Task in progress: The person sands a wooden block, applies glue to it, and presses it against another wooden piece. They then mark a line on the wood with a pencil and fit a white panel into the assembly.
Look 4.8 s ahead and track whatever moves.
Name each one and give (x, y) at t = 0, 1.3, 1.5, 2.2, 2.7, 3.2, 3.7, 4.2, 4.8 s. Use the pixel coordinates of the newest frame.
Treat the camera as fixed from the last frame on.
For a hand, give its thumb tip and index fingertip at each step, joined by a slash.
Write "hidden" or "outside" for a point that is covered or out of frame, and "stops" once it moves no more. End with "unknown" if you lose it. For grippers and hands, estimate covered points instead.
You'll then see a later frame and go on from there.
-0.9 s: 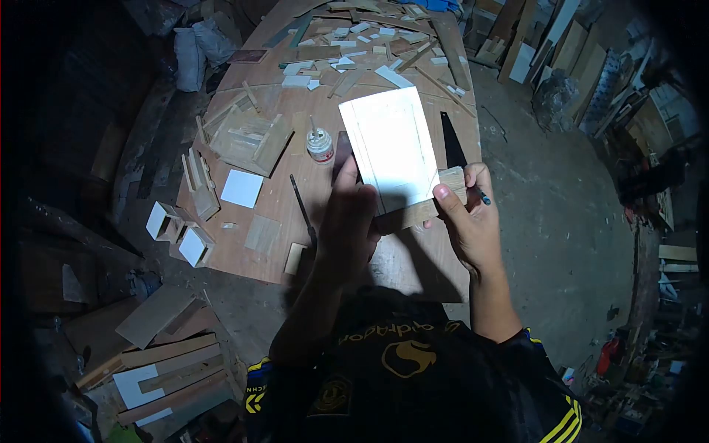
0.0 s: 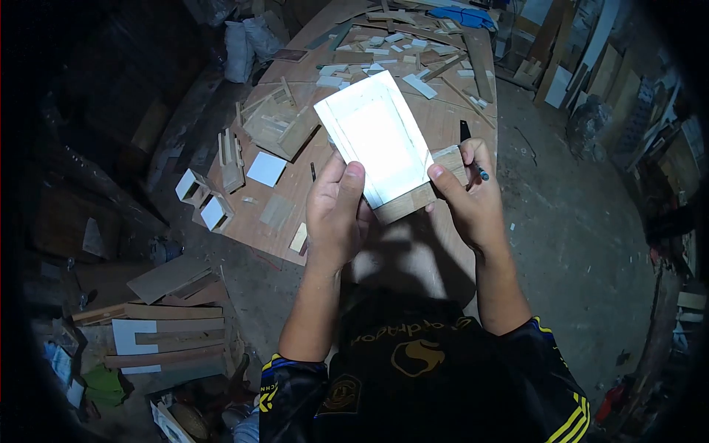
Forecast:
wooden assembly with white panel: (379, 146) (351, 178) (352, 178) (378, 169) (386, 168) (377, 169) (387, 172) (408, 171) (406, 169)
dark pen with blue end: (479, 169) (463, 205) (465, 204) (482, 190) (486, 192) (485, 198) (488, 199) (499, 197) (494, 195)
left hand: (351, 163)/(369, 140) (318, 215)/(321, 170) (323, 221)/(323, 173) (354, 200)/(374, 161) (349, 198)/(379, 169) (347, 207)/(367, 172) (354, 206)/(379, 176) (382, 208)/(389, 166) (375, 204)/(396, 175)
right hand: (434, 169)/(461, 160) (422, 219)/(449, 194) (423, 220)/(447, 195) (440, 199)/(462, 181) (454, 194)/(453, 173) (444, 203)/(467, 185) (448, 207)/(471, 185) (472, 201)/(485, 185) (470, 197)/(482, 183)

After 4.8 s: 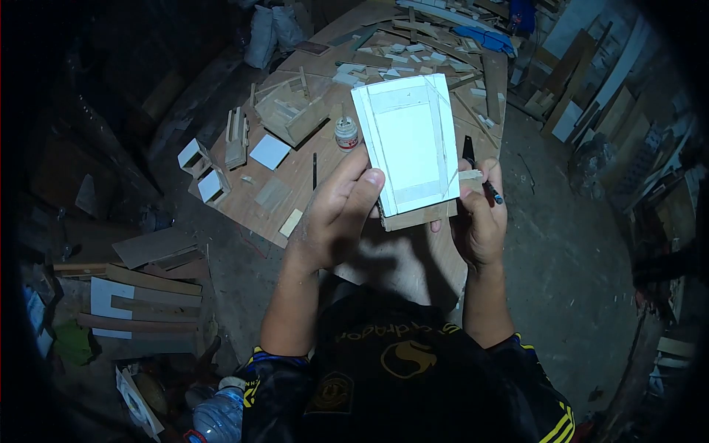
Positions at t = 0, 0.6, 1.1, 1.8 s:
left hand: (375, 171)/(399, 154) (371, 170)/(391, 151) (369, 170)/(389, 153) (371, 166)/(382, 137)
right hand: (465, 187)/(478, 177) (458, 187)/(475, 176) (445, 192)/(473, 177) (448, 196)/(473, 177)

